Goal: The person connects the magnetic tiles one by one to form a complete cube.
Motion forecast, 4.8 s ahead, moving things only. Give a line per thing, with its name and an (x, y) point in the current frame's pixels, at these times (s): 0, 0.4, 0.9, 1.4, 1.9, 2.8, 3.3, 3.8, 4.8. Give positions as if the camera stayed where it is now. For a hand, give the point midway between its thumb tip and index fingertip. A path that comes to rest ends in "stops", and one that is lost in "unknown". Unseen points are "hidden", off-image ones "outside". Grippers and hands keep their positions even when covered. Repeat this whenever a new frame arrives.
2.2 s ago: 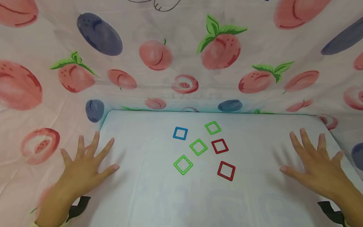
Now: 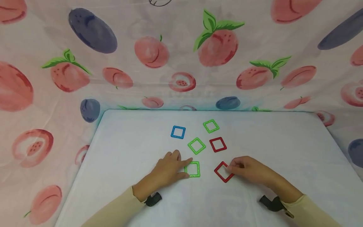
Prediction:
green square magnetic tile: (192, 169) (198, 170) (203, 170) (203, 170) (203, 169) (203, 170) stops
red square magnetic tile: (225, 172) (223, 166) (216, 166) (212, 167) (211, 166) (210, 162) (209, 162) (206, 163) (201, 162)
left hand: (192, 168) (197, 169) (202, 169) (202, 168) (202, 168) (199, 168) (199, 169) (199, 162) (199, 166)
right hand: (229, 171) (225, 168) (219, 169) (213, 169) (213, 168) (214, 166) (215, 165) (212, 163) (218, 150)

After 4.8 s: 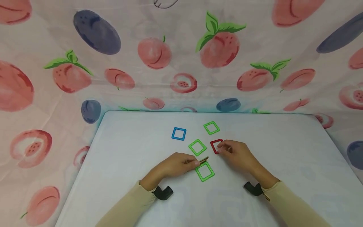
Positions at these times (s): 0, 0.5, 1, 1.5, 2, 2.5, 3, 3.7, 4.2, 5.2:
red square magnetic tile: (202, 162) (202, 162) (202, 161) (202, 161) (203, 161) (202, 161) (201, 161) (200, 160) (195, 167) (195, 171)
red square magnetic tile: (218, 146) (222, 152) (219, 157) (212, 164) (213, 165) (211, 162) (209, 160) (208, 160) (203, 161) (202, 161)
left hand: (200, 166) (200, 166) (200, 166) (200, 166) (200, 166) (200, 167) (198, 167) (197, 168) (199, 159) (197, 164)
right hand: (219, 151) (225, 161) (221, 165) (214, 168) (213, 166) (215, 166) (213, 162) (213, 161) (209, 160) (203, 148)

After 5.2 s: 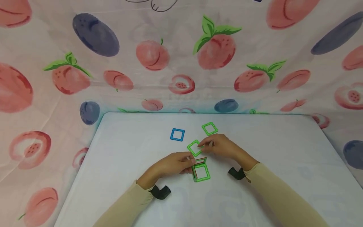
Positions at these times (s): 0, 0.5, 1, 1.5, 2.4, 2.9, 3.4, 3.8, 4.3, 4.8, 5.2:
green square magnetic tile: (196, 148) (204, 148) (210, 150) (214, 164) (212, 167) (211, 168) (209, 168) (209, 166) (209, 165) (208, 161) (210, 167)
right hand: (201, 149) (206, 156) (211, 157) (215, 167) (211, 169) (207, 168) (209, 170) (209, 167) (208, 165) (211, 167) (213, 174)

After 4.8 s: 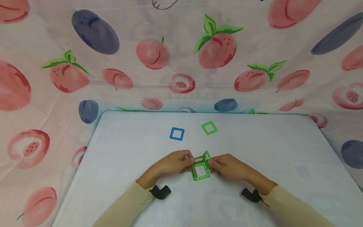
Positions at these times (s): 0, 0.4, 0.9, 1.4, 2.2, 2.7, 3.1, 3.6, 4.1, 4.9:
green square magnetic tile: (200, 171) (200, 171) (200, 171) (201, 171) (200, 171) (199, 168) (198, 163) stops
red square magnetic tile: (199, 160) (200, 160) (199, 160) (199, 160) (200, 161) (197, 158) (191, 158) stops
green square magnetic tile: (208, 161) (210, 167) (210, 163) (210, 167) (208, 168) (205, 160) (199, 153) stops
green square magnetic tile: (209, 128) (209, 128) (209, 128) (209, 128) (209, 128) (209, 128) (209, 128) (209, 128) (211, 132) (222, 150)
right hand: (210, 167) (213, 174) (211, 171) (213, 175) (208, 171) (208, 163) (204, 152) (208, 133) (210, 140) (219, 154)

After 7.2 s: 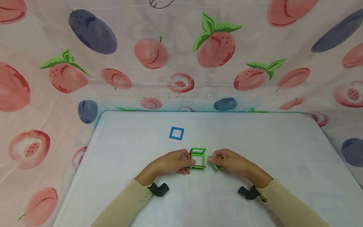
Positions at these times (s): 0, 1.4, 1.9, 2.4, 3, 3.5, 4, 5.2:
green square magnetic tile: (213, 163) (214, 164) (214, 163) (212, 163) (209, 161) (205, 160) stops
left hand: (193, 163) (193, 164) (194, 163) (194, 159) (195, 157) stops
right hand: (212, 163) (213, 160) (213, 159) (210, 159) (206, 157) (204, 156) (203, 150) (203, 152)

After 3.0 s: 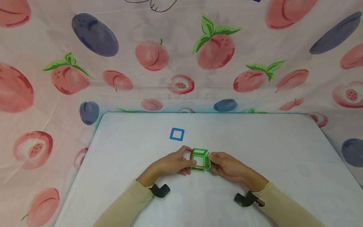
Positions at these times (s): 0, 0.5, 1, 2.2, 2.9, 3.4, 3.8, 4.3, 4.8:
right hand: (207, 158) (204, 156) (203, 150) stops

